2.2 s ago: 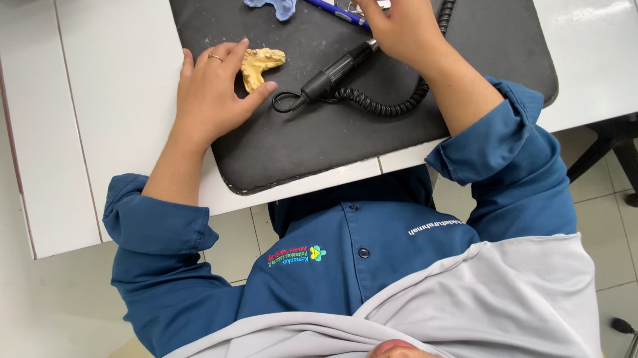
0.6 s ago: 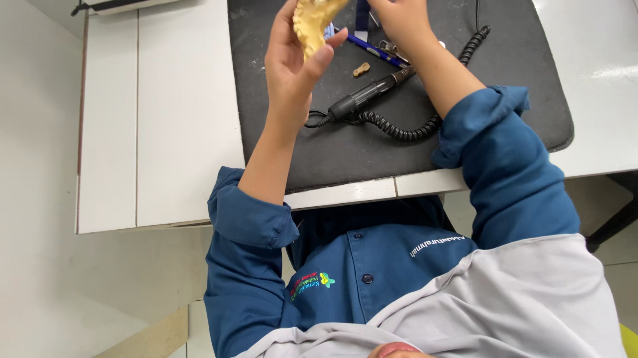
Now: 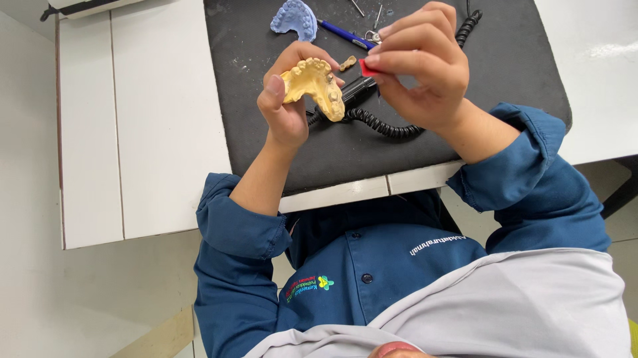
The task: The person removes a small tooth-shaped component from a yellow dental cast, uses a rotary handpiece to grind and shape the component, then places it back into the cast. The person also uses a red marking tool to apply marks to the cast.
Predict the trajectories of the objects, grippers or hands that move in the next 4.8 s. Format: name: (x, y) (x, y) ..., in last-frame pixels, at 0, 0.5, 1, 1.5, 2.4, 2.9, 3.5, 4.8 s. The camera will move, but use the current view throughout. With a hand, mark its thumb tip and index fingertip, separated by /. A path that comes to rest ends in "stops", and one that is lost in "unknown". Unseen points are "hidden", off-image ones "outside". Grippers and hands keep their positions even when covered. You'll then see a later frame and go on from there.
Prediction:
yellow dental cast: (315, 85) (325, 90) (326, 95) (329, 94) (323, 82) (327, 83) (336, 83) (343, 86)
red and blue articulating paper strip: (368, 67) (348, 90) (349, 93) (353, 94) (358, 77) (352, 75) (353, 75) (368, 66)
left hand: (272, 73)/(328, 67) (282, 70)/(340, 78) (288, 76)/(342, 81) (287, 76)/(342, 80) (279, 60)/(338, 72) (285, 60)/(340, 70) (306, 70)/(343, 70) (356, 103)/(351, 57)
right hand: (368, 75)/(371, 63) (355, 98)/(343, 90) (354, 101)/(345, 92) (360, 101)/(351, 93) (353, 88)/(345, 80) (353, 98)/(351, 77) (353, 85)/(362, 58) (360, 77)/(368, 60)

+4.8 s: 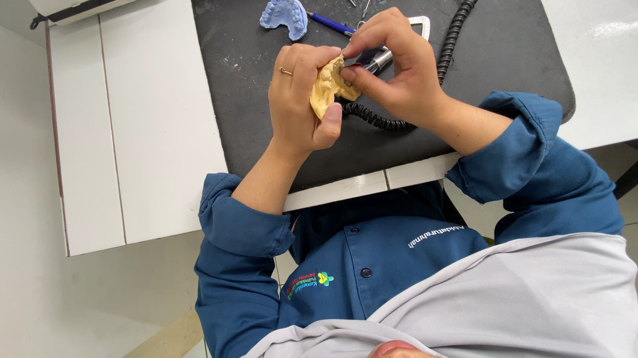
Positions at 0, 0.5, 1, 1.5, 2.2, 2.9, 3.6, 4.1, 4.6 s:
yellow dental cast: (328, 86) (332, 86) (330, 92) (324, 85) (306, 67) (317, 72) (321, 71) (322, 75) (322, 76)
red and blue articulating paper strip: (354, 63) (355, 63) (357, 71) (355, 74) (385, 62) (363, 56) (358, 72) (355, 82) (349, 83)
left hand: (343, 102)/(334, 55) (332, 101)/(337, 59) (311, 101)/(342, 70) (296, 85)/(336, 61) (265, 58)/(317, 46) (280, 60)/(325, 53) (288, 57)/(328, 57) (296, 59)/(332, 59) (294, 56)/(331, 61)
right hand: (346, 74)/(353, 56) (346, 76)/(359, 61) (353, 86)/(361, 76) (354, 74)/(363, 47) (392, 5)/(371, 39) (349, 63)/(346, 45) (356, 49)/(344, 41) (347, 63)/(341, 56) (345, 65)/(344, 60)

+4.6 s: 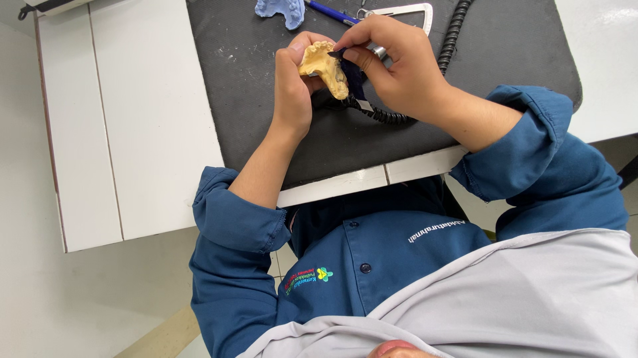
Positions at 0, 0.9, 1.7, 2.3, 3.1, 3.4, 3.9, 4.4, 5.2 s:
yellow dental cast: (324, 66) (322, 64) (318, 67) (319, 78) (316, 73) (316, 74) stops
red and blue articulating paper strip: (352, 74) (346, 58) (340, 68) (337, 72) (332, 78) (333, 85) (335, 95) hidden hidden
left hand: (295, 45)/(333, 50) (293, 45)/(332, 50) (288, 44)/(330, 55) (292, 38)/(333, 65) (286, 39)/(333, 64) (288, 37)/(333, 67) (295, 35)/(335, 84) (293, 34)/(334, 82) (282, 37)/(332, 71)
right hand: (348, 54)/(348, 49) (351, 46)/(348, 43) (359, 53)/(345, 61) (357, 69)/(341, 82) (350, 73)/(341, 77) (351, 79)/(338, 81) (351, 83)/(336, 90) (346, 86)/(333, 89) (358, 68)/(340, 68)

